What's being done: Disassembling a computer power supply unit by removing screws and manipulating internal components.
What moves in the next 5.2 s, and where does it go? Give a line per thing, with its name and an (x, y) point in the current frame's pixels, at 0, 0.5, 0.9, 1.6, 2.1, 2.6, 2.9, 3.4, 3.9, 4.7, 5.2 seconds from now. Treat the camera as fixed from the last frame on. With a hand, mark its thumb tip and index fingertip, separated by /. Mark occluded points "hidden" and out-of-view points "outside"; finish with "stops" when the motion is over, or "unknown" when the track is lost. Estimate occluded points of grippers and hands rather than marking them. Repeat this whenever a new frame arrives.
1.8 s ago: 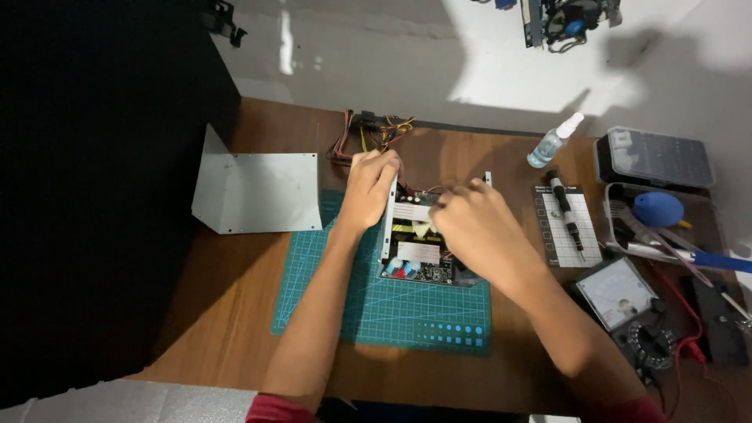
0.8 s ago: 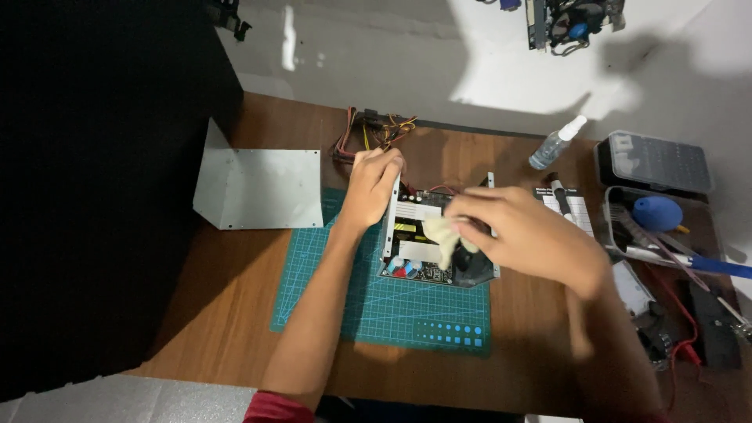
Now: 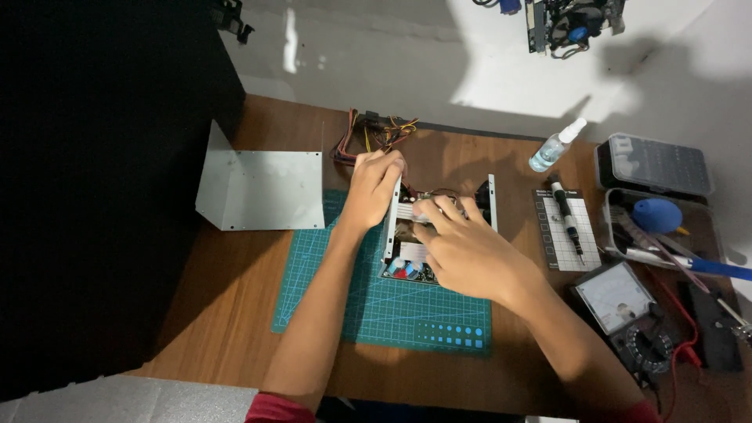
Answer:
pale yellow cleaning cloth: (410, 230) (418, 232) (442, 245) (415, 246) (419, 244) (415, 208) (410, 232) (419, 233) (425, 224) (425, 196) (410, 208)
right hand: (433, 251)/(419, 235) (442, 247)/(449, 248) (432, 213)/(429, 217) (445, 247)/(421, 243) (439, 237)/(423, 236) (430, 201)/(413, 191) (421, 215)/(407, 217) (435, 229)/(407, 227) (435, 227)/(407, 221) (436, 220)/(403, 217) (444, 216)/(421, 216)

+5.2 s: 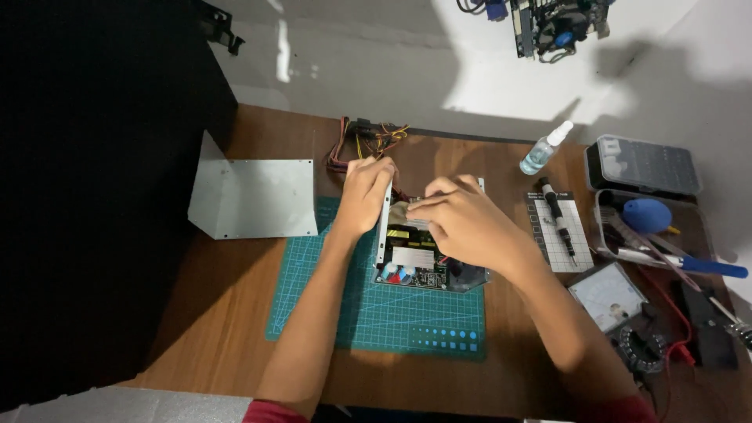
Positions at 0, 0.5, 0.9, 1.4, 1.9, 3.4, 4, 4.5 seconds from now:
pale yellow cleaning cloth: (402, 213) (407, 217) (404, 219) (412, 221) (411, 218) (418, 223) (421, 225) (416, 217)
right hand: (436, 221)/(413, 221) (413, 223)/(407, 212) (415, 225)/(411, 226) (416, 221)/(412, 224) (409, 219)/(412, 223) (441, 235)/(409, 223) (415, 205)/(411, 205) (410, 214)/(402, 207)

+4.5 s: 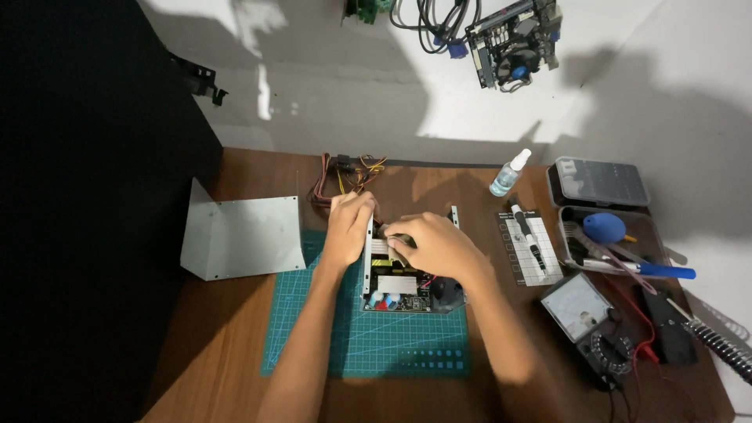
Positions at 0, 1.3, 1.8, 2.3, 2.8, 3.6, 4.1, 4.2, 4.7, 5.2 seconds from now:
pale yellow cleaning cloth: (397, 247) (449, 185) (417, 220) (421, 239) (428, 237) (427, 241) (408, 251) stops
left hand: (368, 200)/(373, 222) (369, 199)/(369, 222) (368, 201)/(373, 223) (366, 200)/(372, 222) (368, 198)/(374, 221) (366, 197)/(374, 221) (367, 199)/(372, 224) (367, 199)/(372, 224) (367, 200)/(372, 224) (403, 235)/(403, 225)
right hand: (391, 245)/(384, 239) (449, 168)/(448, 160) (455, 171)/(416, 209) (440, 174)/(408, 229) (438, 174)/(414, 234) (430, 179)/(410, 240) (437, 187)/(414, 225) (436, 187)/(414, 227) (432, 185)/(411, 234) (435, 182)/(413, 228)

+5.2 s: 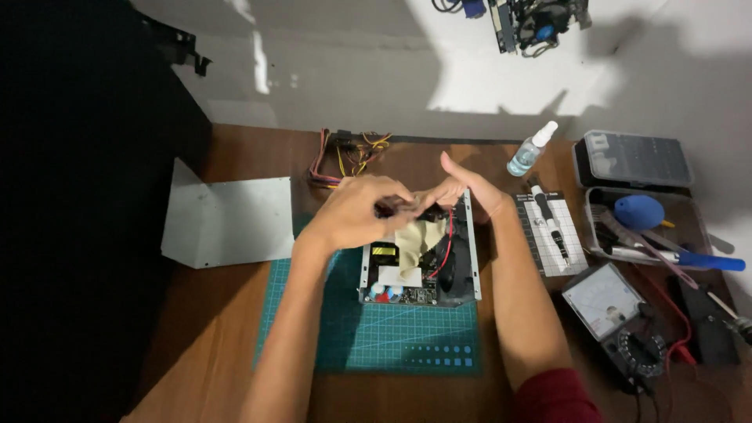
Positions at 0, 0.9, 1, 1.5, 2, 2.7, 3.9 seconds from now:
pale yellow cleaning cloth: (417, 241) (413, 252) (416, 242) (444, 243) (447, 225) (446, 237) (401, 242)
left hand: (409, 220)/(409, 209) (421, 253)/(427, 250) (425, 234)/(428, 230) (446, 248)/(450, 233) (445, 224)/(445, 215) (452, 235)/(448, 241) (400, 219)/(382, 232)
right hand: (448, 159)/(422, 210) (458, 137)/(408, 174) (457, 134)/(407, 174) (461, 134)/(411, 174) (460, 132)/(410, 170) (463, 131)/(411, 172) (451, 133)/(412, 171)

